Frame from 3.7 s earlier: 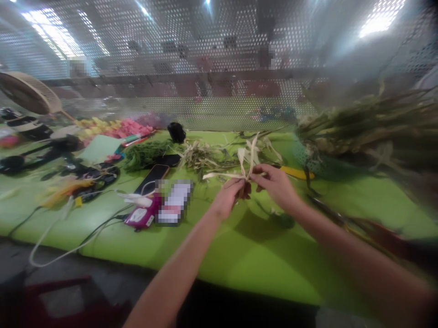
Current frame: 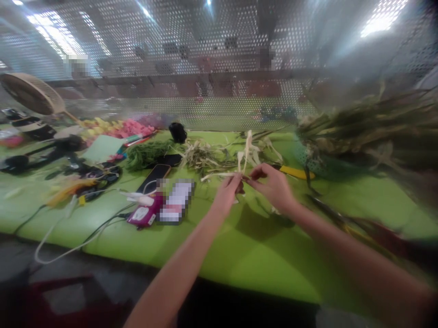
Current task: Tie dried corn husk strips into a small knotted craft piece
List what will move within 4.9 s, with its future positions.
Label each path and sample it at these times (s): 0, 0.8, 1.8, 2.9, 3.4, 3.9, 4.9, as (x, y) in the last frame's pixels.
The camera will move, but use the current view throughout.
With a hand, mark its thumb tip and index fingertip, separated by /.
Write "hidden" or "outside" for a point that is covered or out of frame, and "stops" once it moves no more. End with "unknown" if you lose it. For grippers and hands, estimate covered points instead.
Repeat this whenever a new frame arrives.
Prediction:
knotted pale corn husk strips: (242, 174) (253, 176) (255, 175) (244, 176) (241, 174) (241, 173) (247, 175)
left hand: (242, 174)/(246, 180) (252, 180)/(257, 190) (253, 179)/(254, 189) (243, 174)/(242, 186) (238, 173)/(239, 181) (239, 173)/(238, 179) (247, 177)/(246, 184)
right hand: (248, 180)/(249, 178) (250, 175)/(255, 177) (254, 167)/(257, 174) (253, 176)/(249, 174) (250, 179)/(252, 181) (249, 181)/(253, 186) (249, 173)/(251, 179)

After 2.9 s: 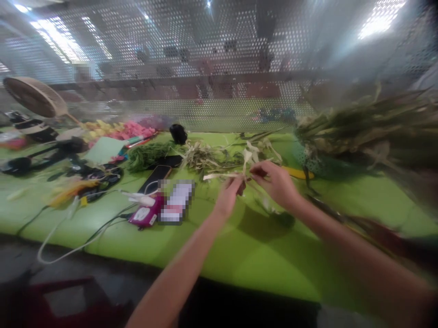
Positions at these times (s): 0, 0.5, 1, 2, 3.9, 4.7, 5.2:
right hand: (253, 176)/(249, 173) (249, 179)/(252, 181) (249, 181)/(253, 186) (249, 173)/(251, 178) (245, 188)/(236, 179) (252, 176)/(250, 173) (252, 183)/(240, 182)

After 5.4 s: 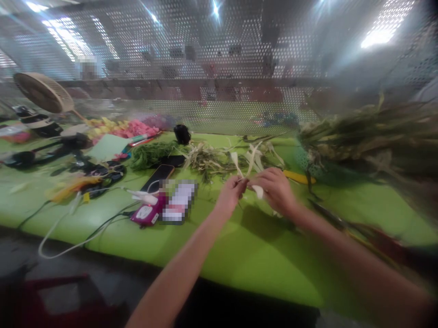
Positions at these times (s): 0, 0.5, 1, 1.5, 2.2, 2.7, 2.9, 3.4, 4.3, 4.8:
knotted pale corn husk strips: (246, 177) (255, 174) (250, 174) (249, 178) (257, 174) (252, 178) stops
left hand: (249, 179)/(247, 186) (259, 188)/(258, 189) (250, 182)/(251, 188) (253, 191)/(252, 195) (253, 189)/(255, 195) (252, 192)/(249, 191) (253, 192)/(247, 187) (249, 188)/(249, 186) stops
right hand: (254, 185)/(247, 185) (252, 179)/(258, 182) (253, 178)/(255, 178) (250, 184)/(252, 183) (258, 173)/(256, 177) (251, 188)/(250, 190) (253, 185)/(253, 188) (256, 183)/(256, 186) stops

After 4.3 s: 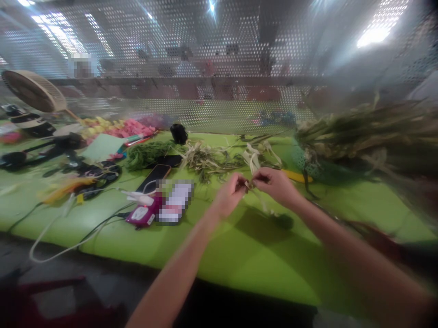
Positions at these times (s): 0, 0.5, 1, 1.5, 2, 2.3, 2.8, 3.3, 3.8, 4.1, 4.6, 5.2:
knotted pale corn husk strips: (251, 178) (251, 177) (251, 177) (252, 177) (251, 175) (252, 175) (249, 171) (253, 174) (257, 170) (255, 172) (247, 176) (244, 178)
left hand: (248, 187)/(247, 185) (246, 188)/(244, 186) (248, 190)/(246, 188) (252, 189)/(248, 188) (252, 188)/(247, 187) (253, 189)/(248, 189) (247, 180)/(242, 182) (250, 186)/(244, 187) (245, 189)/(240, 189) (245, 188)/(242, 177) (242, 183)/(245, 189) (241, 183)/(245, 184)
right hand: (255, 182)/(253, 185) (251, 183)/(253, 185) (251, 183)/(253, 185) (253, 181)/(255, 184) (253, 182)/(251, 185) (251, 184)/(249, 181) (251, 176)/(258, 176) (244, 184)/(246, 180) (251, 175)/(257, 176) (247, 180)/(253, 178) (247, 183)/(249, 176) (254, 180)/(256, 171)

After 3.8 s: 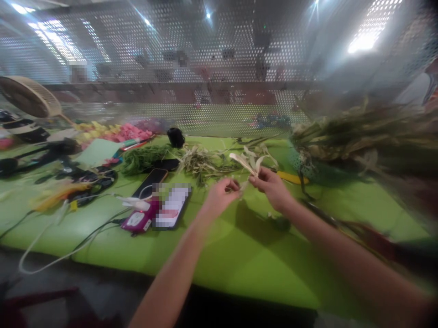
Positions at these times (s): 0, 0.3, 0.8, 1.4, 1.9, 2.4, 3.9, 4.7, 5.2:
knotted pale corn husk strips: (254, 173) (251, 175) (243, 179) (241, 181) (244, 179) (251, 181) (233, 178) (235, 179) (230, 179)
left hand: (242, 192)/(237, 192) (242, 191)/(239, 180) (239, 187)/(243, 192) (238, 186)/(242, 187) (246, 186)/(248, 190) (250, 190)/(252, 194) (237, 179)/(238, 175) (234, 177)/(239, 182) (230, 174)/(233, 182)
right hand: (248, 178)/(254, 179) (244, 183)/(250, 181) (244, 186)/(246, 179) (250, 183)/(252, 174) (247, 183)/(247, 184) (252, 177)/(254, 179) (238, 192)/(243, 192) (243, 192)/(244, 193) (248, 188)/(248, 191)

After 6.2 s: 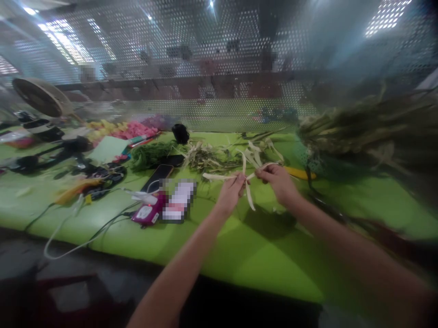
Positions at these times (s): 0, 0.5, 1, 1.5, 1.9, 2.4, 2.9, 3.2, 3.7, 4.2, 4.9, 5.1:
left hand: (245, 175)/(248, 185) (249, 180)/(247, 179) (250, 180)/(248, 185) (250, 182)/(250, 185) (256, 190)/(256, 192) (244, 175)/(243, 178) (240, 174)/(245, 177) (244, 180)/(246, 178) (244, 177)/(242, 175) (247, 176)/(251, 180) (246, 177)/(247, 184) (244, 177)/(246, 184)
right hand: (254, 169)/(259, 175) (245, 183)/(248, 181) (250, 174)/(255, 179) (260, 166)/(258, 162) (249, 178)/(256, 181) (257, 171)/(256, 169) (252, 172)/(253, 177) (251, 172)/(255, 178) (248, 177)/(250, 179) (249, 177)/(249, 179) (253, 178)/(255, 167) (253, 177)/(256, 170)

